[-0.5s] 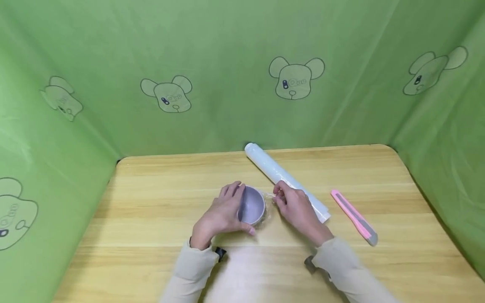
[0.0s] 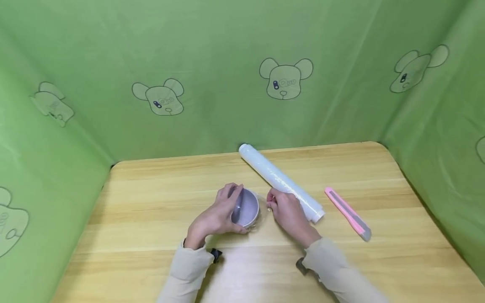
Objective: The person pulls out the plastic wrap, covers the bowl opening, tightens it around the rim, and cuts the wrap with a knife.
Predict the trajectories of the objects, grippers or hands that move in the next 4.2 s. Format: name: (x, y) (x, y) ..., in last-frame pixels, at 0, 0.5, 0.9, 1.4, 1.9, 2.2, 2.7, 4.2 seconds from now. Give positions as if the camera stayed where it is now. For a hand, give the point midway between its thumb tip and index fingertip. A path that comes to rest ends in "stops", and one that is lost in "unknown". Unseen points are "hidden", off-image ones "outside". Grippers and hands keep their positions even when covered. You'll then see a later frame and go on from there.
clear plastic wrap sheet: (249, 210) (245, 210) (241, 209) (240, 209) (242, 210) (244, 210) (246, 209) (243, 204)
right hand: (279, 202) (271, 207) (264, 208) (265, 208) (268, 217) (268, 218) (269, 219) (265, 207)

